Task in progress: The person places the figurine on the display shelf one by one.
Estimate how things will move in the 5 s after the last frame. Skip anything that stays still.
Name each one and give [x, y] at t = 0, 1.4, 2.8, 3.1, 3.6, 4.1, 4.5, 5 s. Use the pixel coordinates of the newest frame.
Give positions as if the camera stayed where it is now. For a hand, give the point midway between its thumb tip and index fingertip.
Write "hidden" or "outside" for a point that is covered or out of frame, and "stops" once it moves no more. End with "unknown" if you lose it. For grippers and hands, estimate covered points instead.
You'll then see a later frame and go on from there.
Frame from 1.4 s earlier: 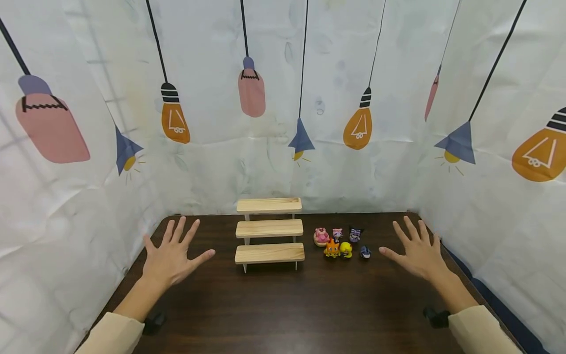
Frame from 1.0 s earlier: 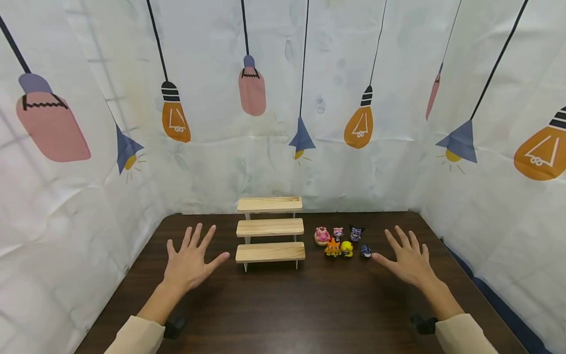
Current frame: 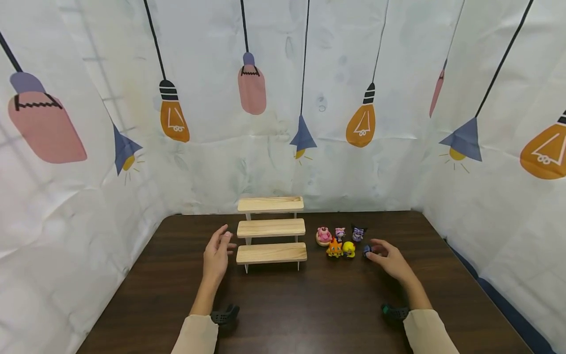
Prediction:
small blue figurine: [367, 251] [368, 251] [360, 236] [354, 233] [335, 235] [312, 240] [298, 245] [286, 237]
left hand: [217, 230] [228, 250] stops
right hand: [362, 249] [360, 250] [356, 235] [349, 233] [328, 234] [305, 241] [291, 246] [277, 237]

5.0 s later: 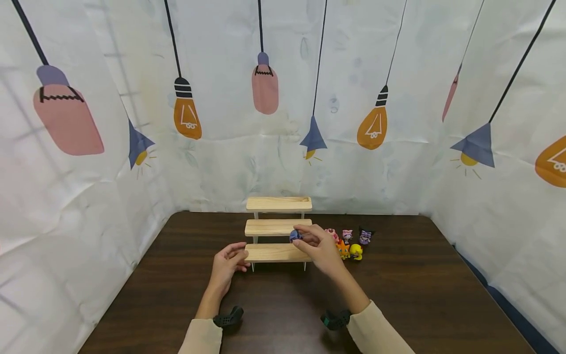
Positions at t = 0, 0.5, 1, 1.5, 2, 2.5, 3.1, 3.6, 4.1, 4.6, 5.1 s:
small blue figurine: [295, 236] [280, 225] [268, 221] [261, 220] [258, 221] stops
right hand: [286, 236] [268, 225] [256, 219] [249, 219] [246, 220] [244, 221] [244, 220] [243, 220] [246, 221] [265, 236] [302, 244]

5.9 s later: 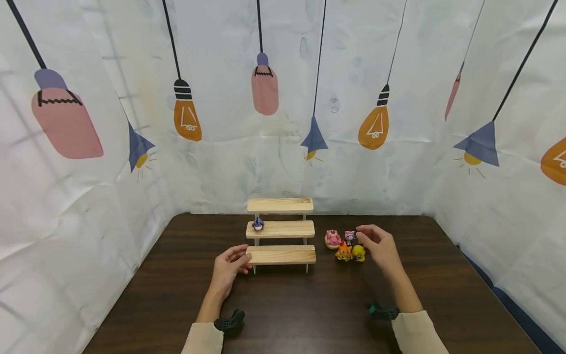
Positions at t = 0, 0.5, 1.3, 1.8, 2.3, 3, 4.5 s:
yellow figurine: [358, 253] [358, 253] [358, 253] [358, 253] [359, 252] [360, 248] [355, 236]
right hand: [349, 233] [360, 239] [353, 250] [349, 253] [349, 252] [353, 246] [346, 236]

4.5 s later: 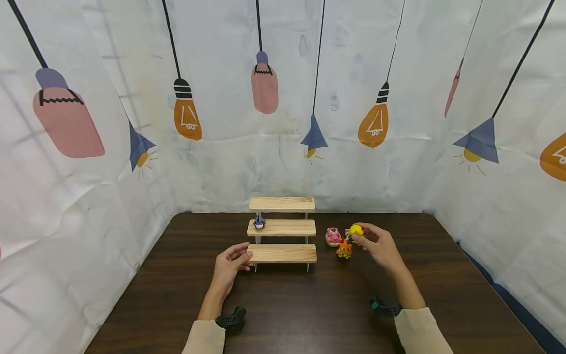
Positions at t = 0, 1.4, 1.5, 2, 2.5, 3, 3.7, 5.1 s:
yellow figurine: [356, 233] [309, 235] [306, 232] [294, 225] [288, 220] [285, 219] [282, 219] [281, 221]
right hand: [346, 233] [298, 235] [295, 233] [283, 225] [277, 220] [273, 218] stops

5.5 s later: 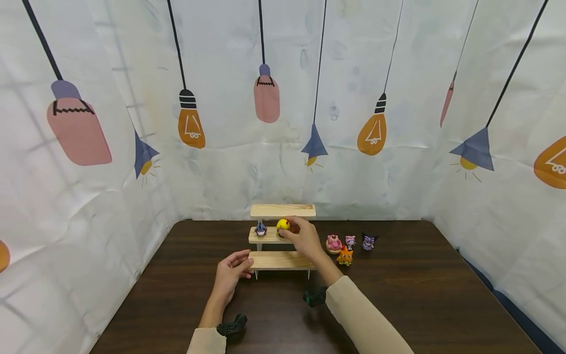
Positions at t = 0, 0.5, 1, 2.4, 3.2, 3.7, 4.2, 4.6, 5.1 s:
right hand: [272, 226] [281, 230] [307, 241] [342, 254] [338, 258] [338, 258] [339, 257] [339, 255] [341, 251]

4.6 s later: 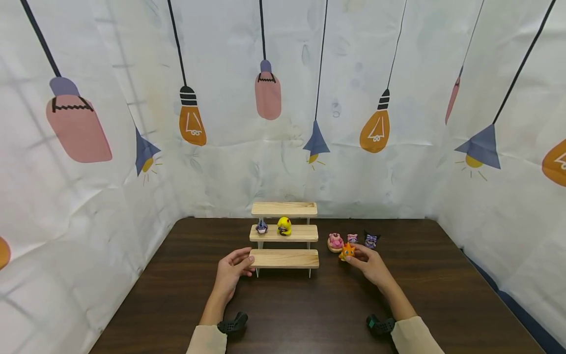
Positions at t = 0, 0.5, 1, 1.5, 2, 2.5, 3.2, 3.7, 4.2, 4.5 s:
orange spiky-haired figurine: [348, 253] [349, 248] [350, 244] [348, 241] [343, 239] [336, 238] [314, 231] [308, 227] stops
right hand: [341, 253] [343, 250] [343, 245] [341, 242] [337, 240] [329, 239] [306, 232] [297, 227] stops

